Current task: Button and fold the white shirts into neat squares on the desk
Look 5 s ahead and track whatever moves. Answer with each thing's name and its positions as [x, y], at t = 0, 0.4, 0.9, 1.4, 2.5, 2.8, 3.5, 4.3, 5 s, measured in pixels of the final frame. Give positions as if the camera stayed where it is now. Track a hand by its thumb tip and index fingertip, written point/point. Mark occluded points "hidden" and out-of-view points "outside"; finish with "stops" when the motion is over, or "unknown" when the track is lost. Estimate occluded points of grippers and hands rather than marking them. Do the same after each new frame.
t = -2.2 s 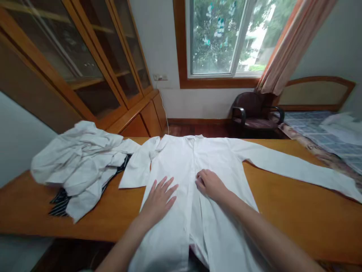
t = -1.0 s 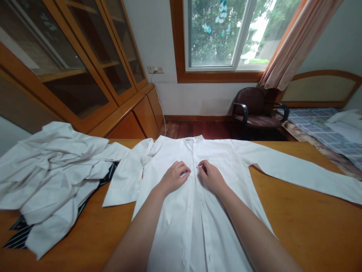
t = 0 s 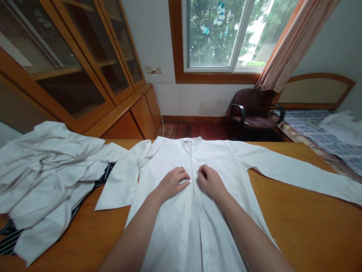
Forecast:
right hand: [201, 174]/[199, 174] [194, 185]/[200, 183] [195, 186]/[197, 183] [196, 182]/[197, 182] [199, 181]/[198, 184] [199, 179]/[197, 181] [198, 182]/[195, 181] [197, 175]/[195, 178] [194, 177]/[192, 178]

